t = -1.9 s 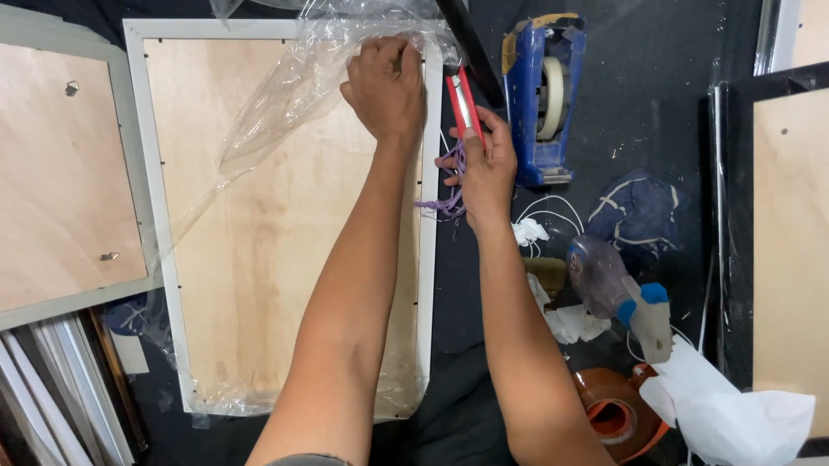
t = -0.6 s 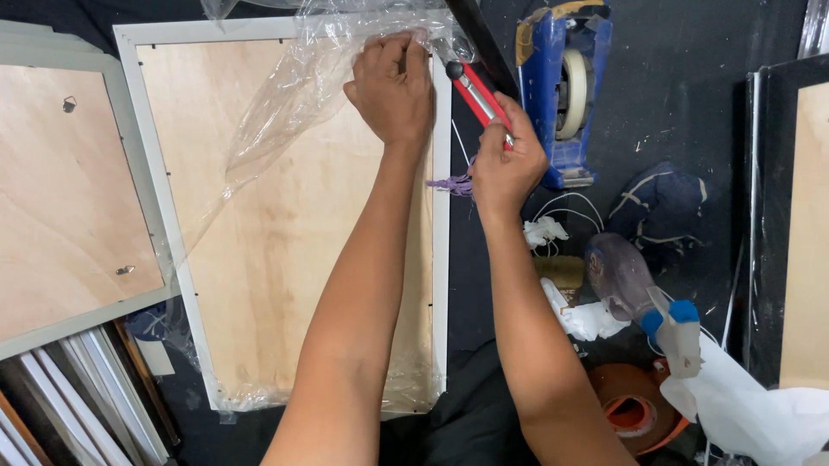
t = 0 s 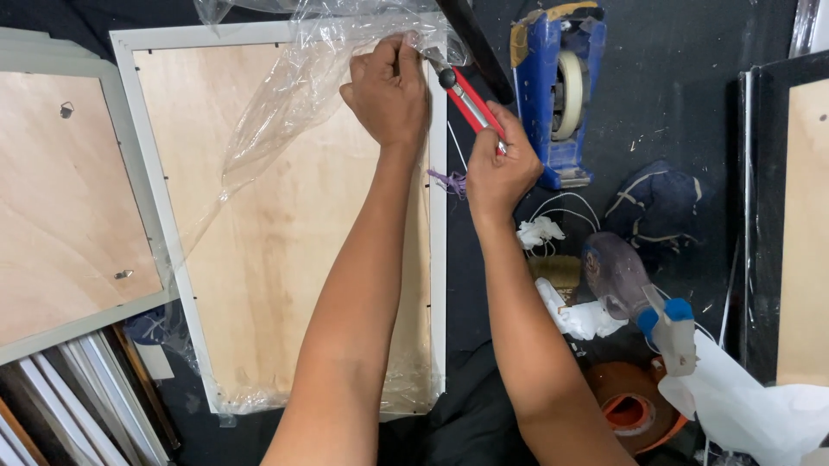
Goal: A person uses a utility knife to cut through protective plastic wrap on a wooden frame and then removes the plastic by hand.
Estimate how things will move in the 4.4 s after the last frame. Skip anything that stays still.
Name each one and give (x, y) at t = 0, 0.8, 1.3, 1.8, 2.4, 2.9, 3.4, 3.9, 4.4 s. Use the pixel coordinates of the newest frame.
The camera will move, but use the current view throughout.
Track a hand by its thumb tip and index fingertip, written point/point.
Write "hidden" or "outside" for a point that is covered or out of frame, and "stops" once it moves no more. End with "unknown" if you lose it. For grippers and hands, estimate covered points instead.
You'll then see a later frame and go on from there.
red utility knife: (471, 105) (483, 113) (471, 107) (465, 116) (486, 99) (475, 109) (474, 107) (485, 102) (468, 86)
clear plastic wrap: (308, 83) (311, 81) (313, 83) (300, 82) (269, 124) (264, 109) (263, 116) (261, 107) (259, 108)
left hand: (412, 40)/(416, 42) (412, 40)/(418, 41) (411, 44)/(417, 39) (413, 44)/(412, 33) (431, 69)/(426, 70) (429, 49)/(426, 48) (427, 52)/(425, 49) (424, 66)/(418, 47) (434, 67)/(437, 62)
right hand: (494, 134)/(492, 105) (495, 140)/(501, 108) (481, 127)/(494, 104) (479, 138)/(490, 113) (496, 119)/(506, 87) (491, 129)/(498, 106) (491, 130)/(497, 105) (473, 123)/(501, 84) (476, 115)/(487, 67)

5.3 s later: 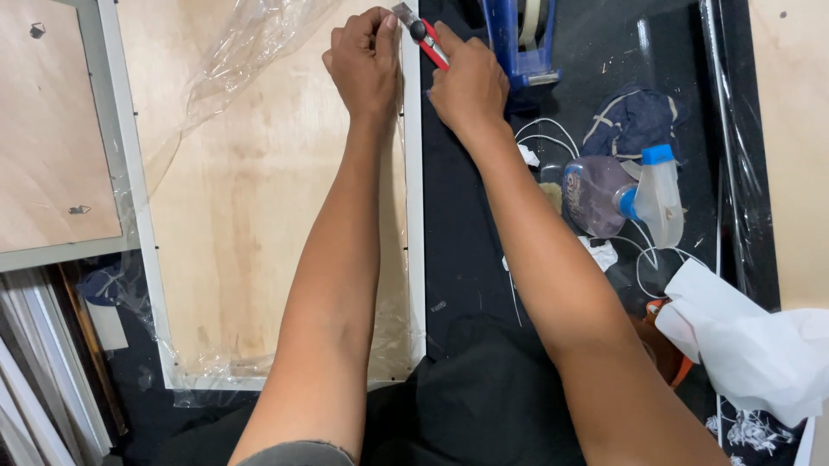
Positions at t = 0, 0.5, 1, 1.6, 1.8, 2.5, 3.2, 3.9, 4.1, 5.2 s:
red utility knife: (429, 44) (428, 65) (428, 75) (431, 57) (430, 75) (429, 82) (435, 71) (433, 78) (437, 77) (455, 110)
clear plastic wrap: (246, 54) (244, 57) (243, 56) (255, 48) (260, 46) (254, 54) (236, 25) (234, 46) (235, 44) (229, 50)
left hand: (393, 18)/(397, 20) (392, 18)/(397, 20) (390, 16)/(393, 16) (401, 54)/(398, 57) (401, 50)/(401, 53) (398, 48)/(398, 49) (395, 71)/(395, 72) (395, 68)/(395, 66) stops
right hand: (449, 73)/(440, 24) (459, 97)/(447, 69) (462, 103)/(448, 81) (465, 91)/(452, 69) (470, 101)/(455, 99) (446, 93)/(452, 97) (444, 81)/(453, 73) (457, 82)/(449, 83) (462, 87)/(458, 84) (471, 111)/(465, 111)

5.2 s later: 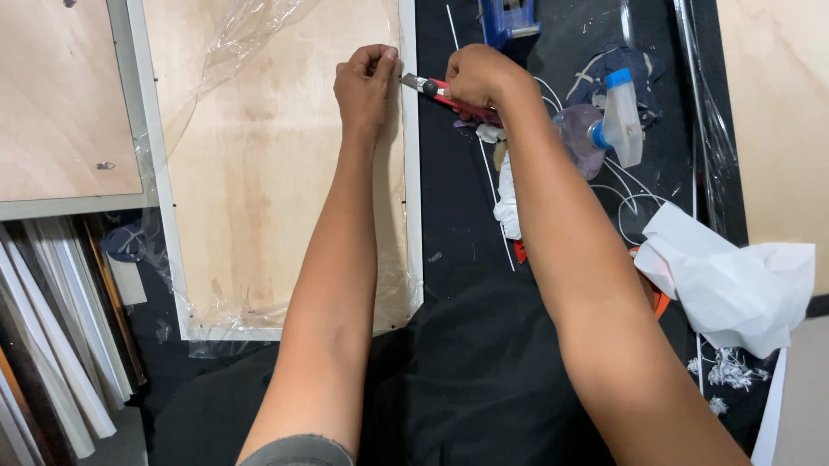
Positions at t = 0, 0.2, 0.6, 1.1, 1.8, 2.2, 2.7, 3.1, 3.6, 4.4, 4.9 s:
red utility knife: (447, 96) (447, 94) (438, 90) (450, 123) (449, 130) (437, 119) (453, 127) (440, 128) (441, 135) (453, 162) (447, 141)
clear plastic wrap: (244, 39) (251, 30) (244, 25) (245, 36) (248, 29) (256, 21) (246, 39) (246, 34) (236, 48) (228, 58) (243, 45)
left hand: (393, 53)/(393, 55) (411, 80)/(390, 81) (395, 88)/(398, 91) (395, 86)/(397, 89) (401, 97)/(394, 97) (400, 117)/(401, 120) (398, 115)/(397, 120) (399, 118)/(398, 123) (401, 113)/(402, 120) (400, 114)/(397, 116) (410, 145)/(405, 147)
right hand: (462, 96)/(456, 97) (467, 95)/(453, 92) (437, 91)/(443, 93) (455, 123)/(455, 122) (451, 122)/(452, 122) (441, 126)/(445, 121) (463, 156)/(473, 134) (455, 152)/(452, 129) (456, 155)/(450, 128) (467, 163)/(456, 149) (461, 145)/(462, 141)

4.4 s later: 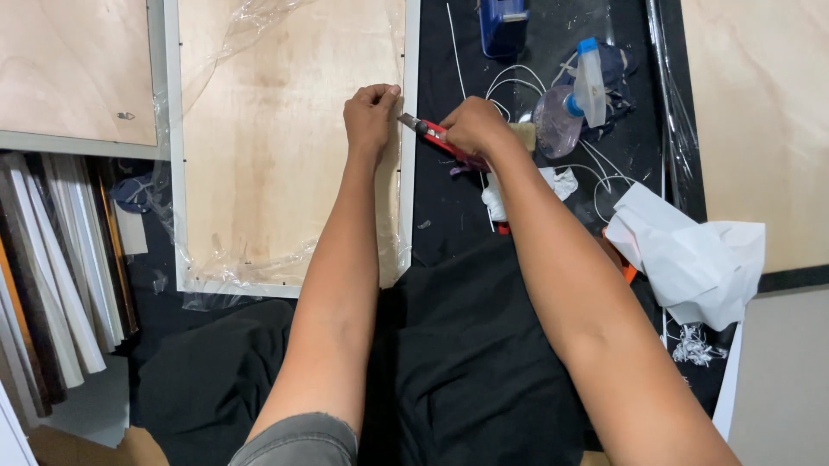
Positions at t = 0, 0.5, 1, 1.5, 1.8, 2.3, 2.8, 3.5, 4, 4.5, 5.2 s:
red utility knife: (439, 138) (435, 121) (441, 128) (430, 122) (434, 125) (435, 146) (439, 130) (448, 161) (447, 159) (450, 180) (441, 159)
clear plastic wrap: (249, 23) (262, 15) (258, 19) (263, 20) (257, 19) (252, 22) (261, 17) (263, 15) (260, 21) (388, 210) (405, 219)
left hand: (395, 90)/(393, 95) (402, 122)/(397, 125) (397, 117)/(394, 121) (396, 115)/(396, 121) (397, 114)/(396, 119) (397, 110)/(398, 116) (407, 145)/(400, 146) (403, 138)/(403, 143) (402, 138)/(404, 145) (403, 136)/(404, 144) (411, 161)/(404, 164)
right hand: (452, 139)/(442, 128) (448, 125)/(448, 123) (450, 128)/(451, 126) (445, 125)/(443, 124) (451, 129)/(448, 130) (445, 150)/(443, 146) (448, 142)/(459, 140) (449, 155)/(450, 156) (444, 157)/(448, 155) (445, 180)/(449, 177) (455, 160)/(463, 165)

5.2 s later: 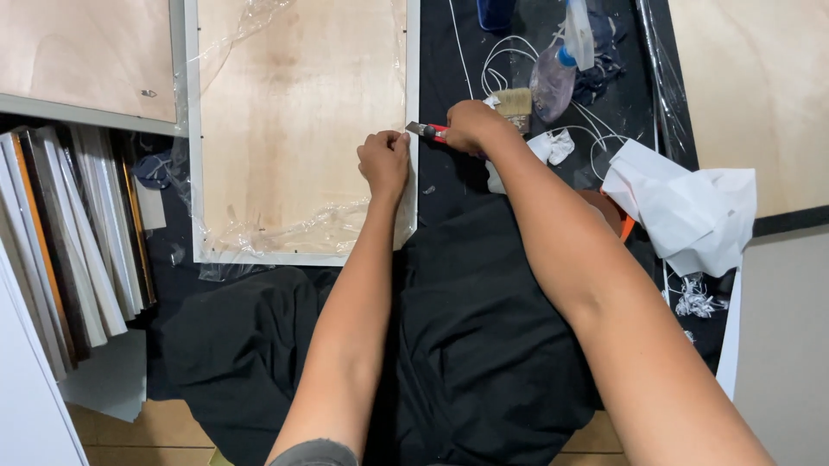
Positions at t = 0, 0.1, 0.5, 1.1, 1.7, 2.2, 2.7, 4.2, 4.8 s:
red utility knife: (434, 133) (436, 133) (445, 142) (441, 152) (449, 160) (441, 143) (437, 145) (438, 189) (439, 182)
clear plastic wrap: (402, 194) (400, 195) (395, 199) (400, 198) (402, 197) (403, 193) (400, 202) (400, 211) (332, 226)
left hand: (405, 136)/(399, 141) (400, 138)/(396, 143) (397, 138)/(394, 140) (396, 136)/(397, 139) (396, 131)/(398, 134) (395, 131)/(394, 135) (401, 155)/(398, 161) (409, 158)/(405, 163) (403, 187)/(396, 194)
right hand: (448, 134)/(455, 139) (449, 133)/(457, 137) (446, 140)/(453, 141) (433, 147)/(435, 148) (453, 154)/(453, 155) (464, 147)/(461, 151) (457, 157)/(456, 151) (451, 191)/(452, 188) (450, 183)/(454, 179)

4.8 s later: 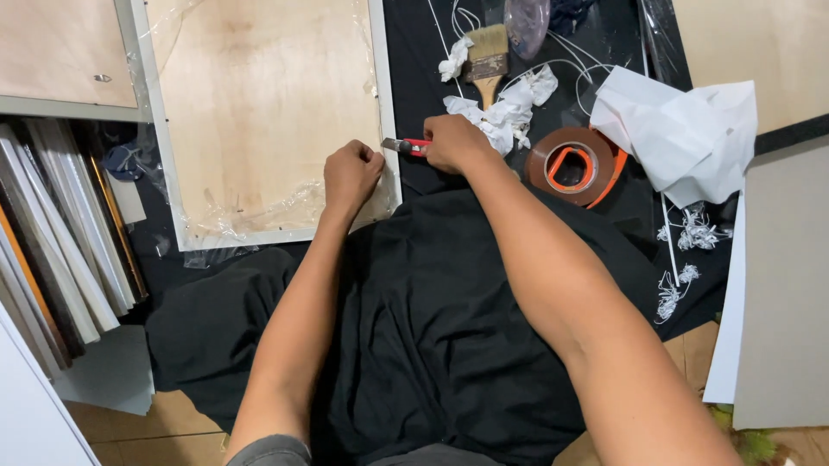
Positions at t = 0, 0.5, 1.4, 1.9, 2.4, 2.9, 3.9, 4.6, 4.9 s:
red utility knife: (413, 148) (410, 147) (415, 143) (421, 165) (429, 150) (426, 149) (425, 171) (424, 148) (432, 152)
left hand: (375, 157)/(369, 165) (384, 157)/(380, 164) (383, 158)/(384, 164) (384, 157)/(385, 162) (380, 157)/(380, 160) (396, 173)/(375, 156) (392, 170)/(391, 175) (396, 152)/(397, 156) (397, 150)/(398, 155)
right hand: (424, 148)/(430, 143) (423, 146)/(430, 145) (430, 143)/(434, 144) (435, 161)/(434, 162) (448, 146)/(452, 148) (445, 148)/(447, 151) (437, 167)/(442, 166) (436, 144)/(436, 144) (449, 151)/(446, 148)

